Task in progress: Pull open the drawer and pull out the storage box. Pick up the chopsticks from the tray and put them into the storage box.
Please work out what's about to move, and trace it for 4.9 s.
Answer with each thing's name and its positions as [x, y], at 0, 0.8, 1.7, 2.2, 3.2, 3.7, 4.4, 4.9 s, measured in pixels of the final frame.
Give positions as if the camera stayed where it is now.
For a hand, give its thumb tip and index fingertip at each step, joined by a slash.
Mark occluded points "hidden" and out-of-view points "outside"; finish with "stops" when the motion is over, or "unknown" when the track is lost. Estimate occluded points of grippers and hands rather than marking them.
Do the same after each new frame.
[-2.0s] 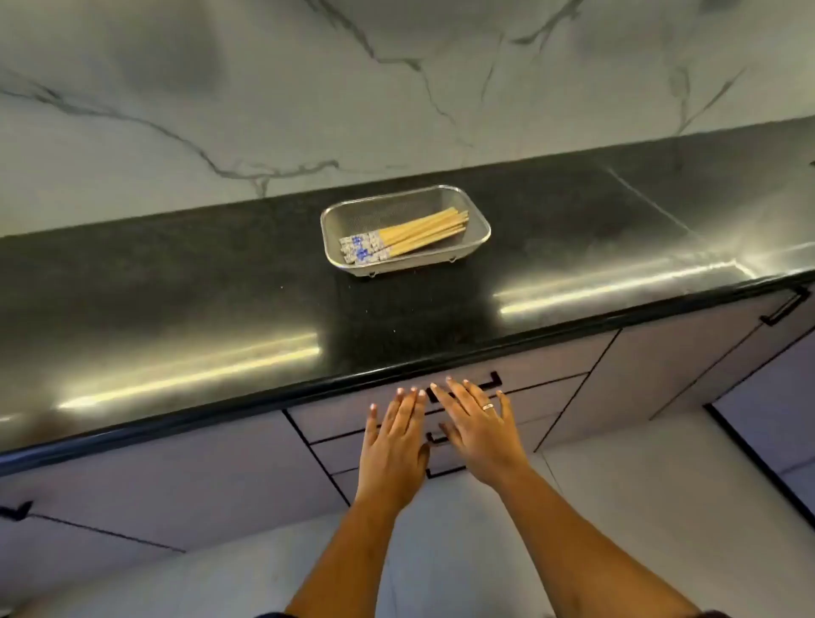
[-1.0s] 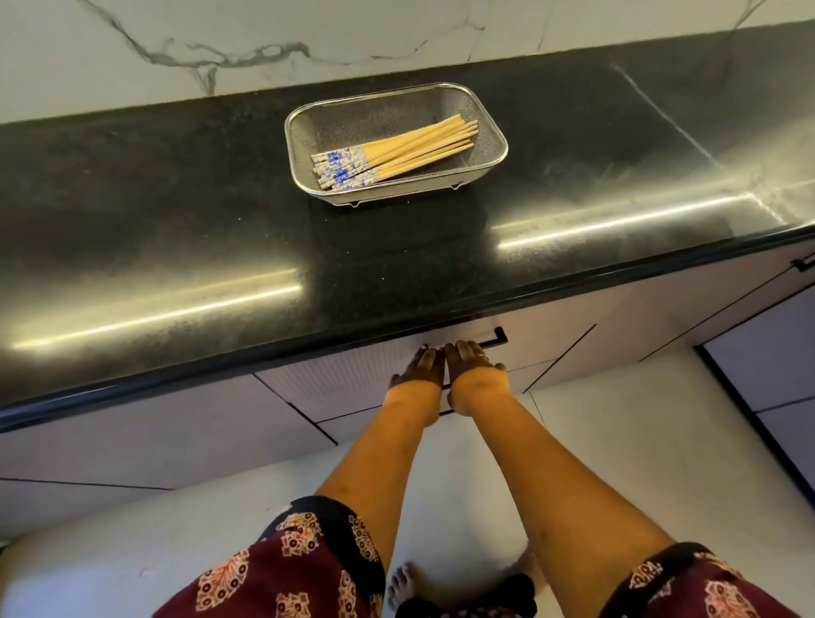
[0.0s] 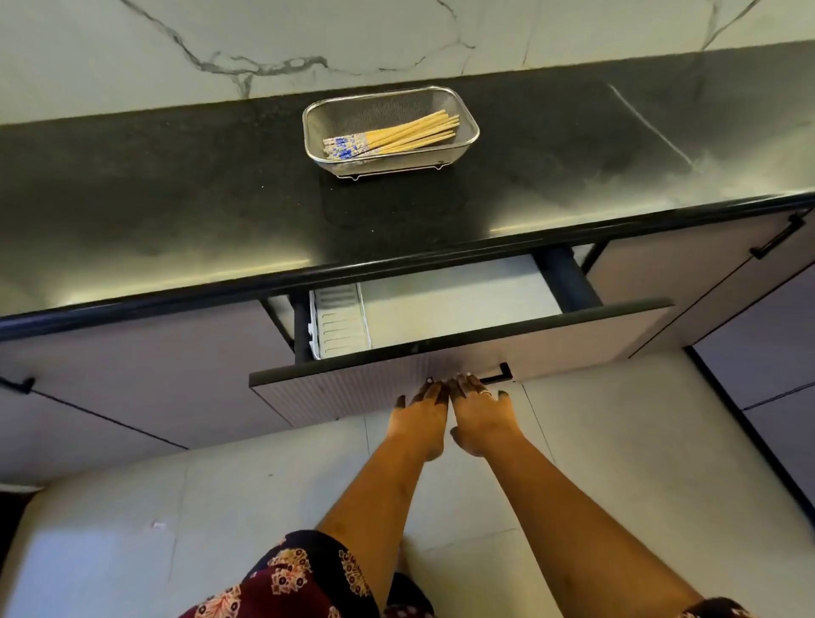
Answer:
wide drawer with ribbed front and black handle: [456, 326] [482, 386] [502, 426] [507, 389] stops
white slotted plastic storage box: [339, 319] [347, 389] [355, 460] [366, 442] [366, 442] hidden hidden hidden
left hand: [434, 433]/[446, 383] [418, 573]/[398, 488] outside outside/[316, 576] [39, 347]/[64, 311] [152, 180]/[165, 156] [309, 124]/[328, 118] [336, 136]/[357, 136]
right hand: [455, 423]/[450, 376] [489, 551]/[470, 467] outside/[496, 616] [467, 589]/[469, 581] [115, 348]/[140, 329] [199, 200]/[207, 195] [364, 135]/[367, 139] [381, 144]/[407, 153]

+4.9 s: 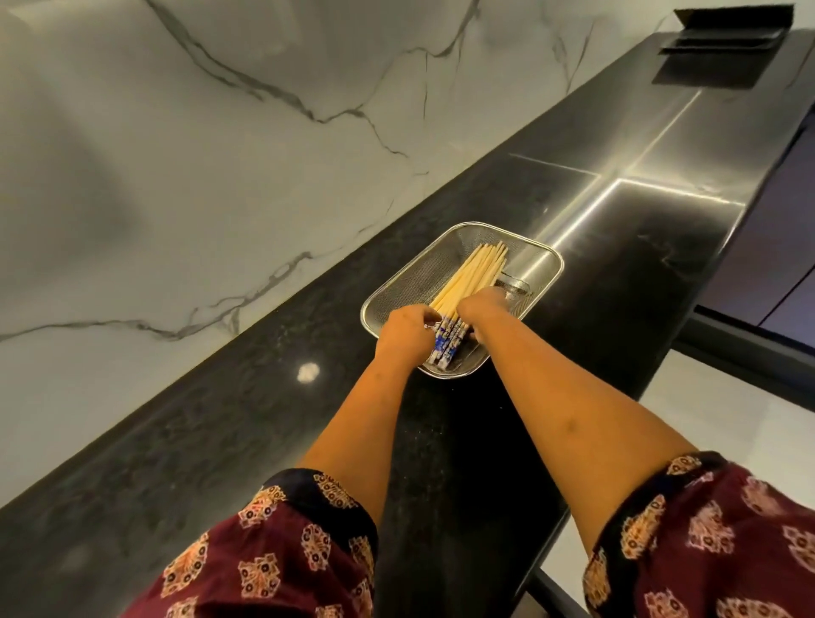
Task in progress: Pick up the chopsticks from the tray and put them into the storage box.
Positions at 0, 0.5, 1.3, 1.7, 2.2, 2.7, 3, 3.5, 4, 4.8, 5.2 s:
bunch of wooden chopsticks with blue-white ends: [471, 299] [466, 303] [459, 307] [419, 308] [363, 365] [379, 386] [408, 433] outside outside outside outside
left hand: [424, 332]/[439, 318] [422, 335]/[442, 321] [418, 333]/[443, 326] [395, 287]/[423, 302] [352, 329]/[359, 316] [387, 339]/[394, 325] [428, 371]/[432, 354] [608, 568]/[633, 545] outside outside outside
right hand: [463, 311]/[485, 302] [458, 320]/[462, 317] [449, 322]/[449, 317] [410, 314]/[398, 315] [441, 336]/[412, 373] [536, 374]/[472, 370] [551, 403]/[475, 399] [786, 613]/[661, 585] outside outside outside

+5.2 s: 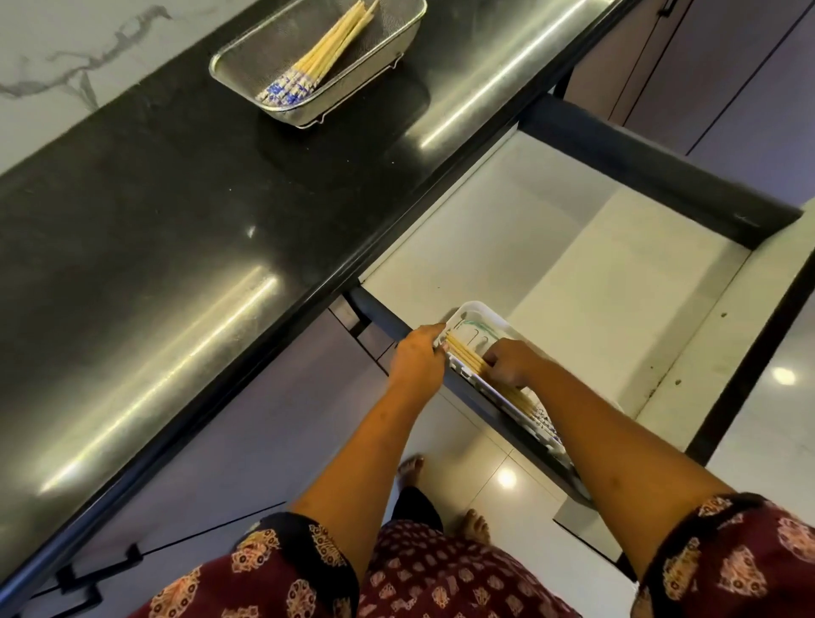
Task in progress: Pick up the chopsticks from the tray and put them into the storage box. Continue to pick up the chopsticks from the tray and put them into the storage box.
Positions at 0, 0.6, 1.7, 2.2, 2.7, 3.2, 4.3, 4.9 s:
bunch of wooden chopsticks with blue-white ends: hidden hidden hidden [318, 58] [324, 64] [297, 27] [162, 49] [205, 78]
left hand: [444, 345]/[448, 326] [444, 352]/[446, 327] [238, 135]/[228, 108] [236, 74]/[252, 58] [247, 92]/[278, 71] [232, 65]/[258, 44] [160, 36]/[158, 15] [213, 69]/[214, 49]
right hand: [486, 372]/[487, 378] [486, 367]/[483, 372] [266, 95]/[266, 101] [309, 67]/[318, 68] [316, 83]/[317, 88] [284, 53]/[284, 43] [276, 45]/[223, 52] [317, 74]/[263, 83]

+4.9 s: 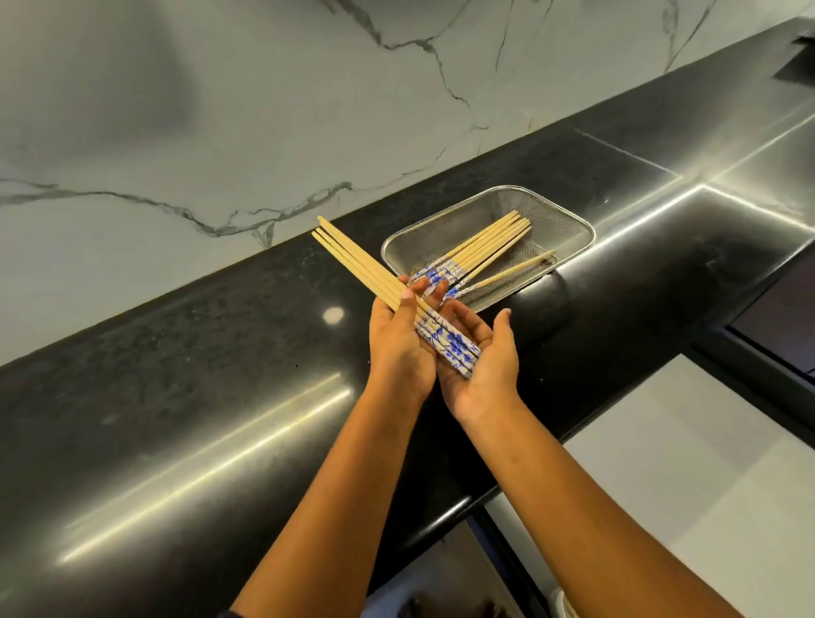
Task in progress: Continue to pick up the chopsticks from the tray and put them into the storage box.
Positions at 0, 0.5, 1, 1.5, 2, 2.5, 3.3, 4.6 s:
bunch of wooden chopsticks with blue-white ends: [399, 298] [438, 393] [589, 599] outside outside outside outside hidden
left hand: [407, 291]/[415, 277] [450, 378]/[458, 365] [611, 605]/[626, 578] [584, 610]/[576, 566] [572, 613]/[593, 578] [574, 612]/[591, 582] outside/[582, 589] [374, 457]/[381, 412]
right hand: [499, 307]/[445, 304] [480, 368]/[453, 374] [566, 558]/[555, 565] outside outside outside outside [413, 447]/[401, 444]

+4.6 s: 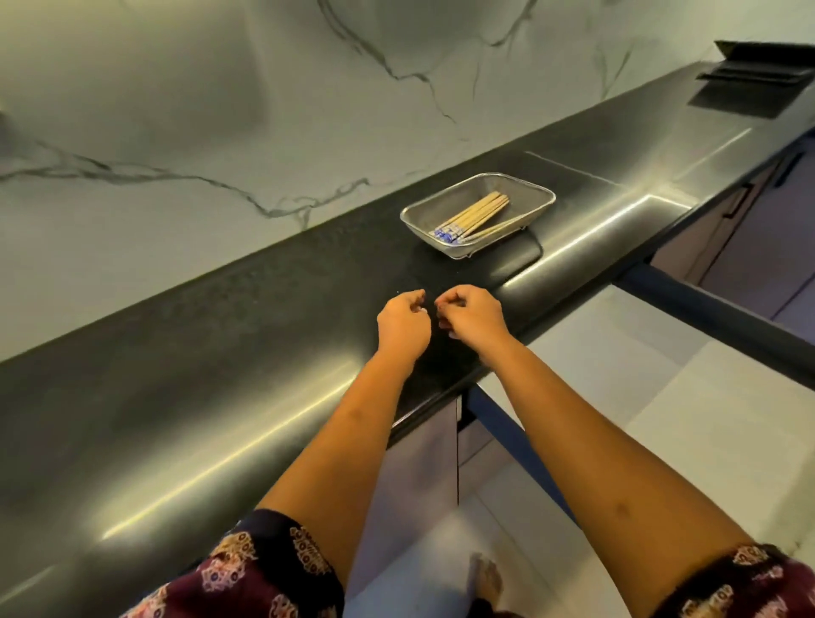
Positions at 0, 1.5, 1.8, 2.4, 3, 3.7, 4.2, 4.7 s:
bunch of wooden chopsticks with blue-white ends: hidden [470, 221] [470, 219] [411, 186] [377, 191] [388, 212] [414, 273] [548, 406]
left hand: [419, 311]/[419, 290] [419, 223]/[430, 215] [421, 221]/[433, 212] [404, 173]/[416, 174] [369, 184]/[372, 176] [388, 206]/[390, 197] [416, 265]/[418, 254] [543, 386]/[546, 368]
right hand: [443, 304]/[435, 304] [467, 235]/[471, 236] [461, 232]/[467, 229] [409, 202]/[399, 195] [437, 184]/[406, 195] [457, 209]/[423, 215] [468, 253]/[448, 261] [515, 371]/[509, 383]

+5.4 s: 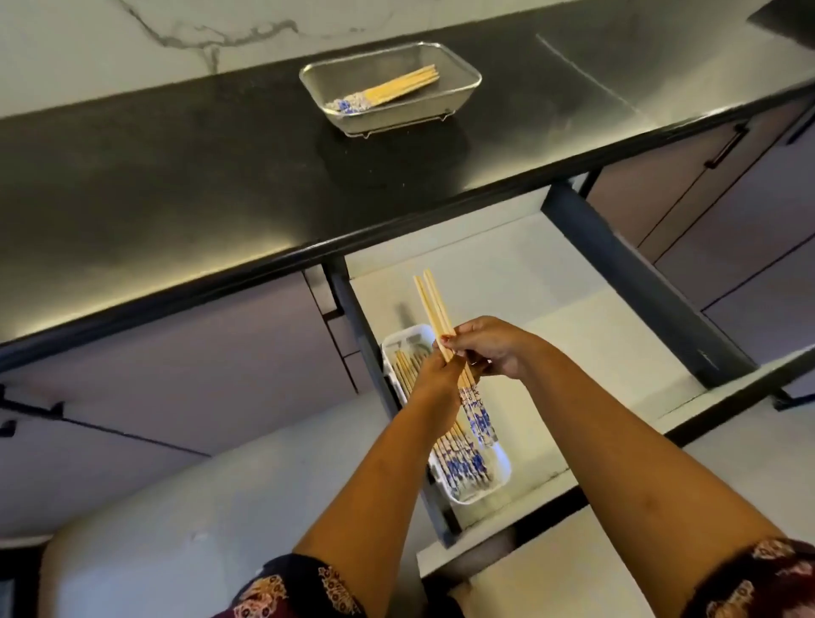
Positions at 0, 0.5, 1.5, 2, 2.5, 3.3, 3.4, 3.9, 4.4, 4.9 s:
bunch of wooden chopsticks with blue-white ends: [455, 359] [457, 400] [453, 409] [456, 413] hidden hidden hidden hidden hidden hidden
left hand: [466, 349]/[477, 342] [422, 392]/[425, 362] [453, 426]/[431, 385] [451, 421]/[438, 371] [332, 271]/[306, 229] [228, 108]/[224, 74] [244, 100]/[242, 68] [293, 79]/[299, 68] [323, 80]/[333, 76] [311, 46]/[323, 41]
right hand: [441, 342]/[446, 357] [441, 381]/[456, 380] [454, 407]/[459, 393] [453, 394]/[458, 385] [330, 260]/[325, 260] [239, 89]/[232, 82] [263, 78]/[256, 72] [359, 87]/[373, 95] [360, 101]/[370, 94] [353, 77]/[354, 76]

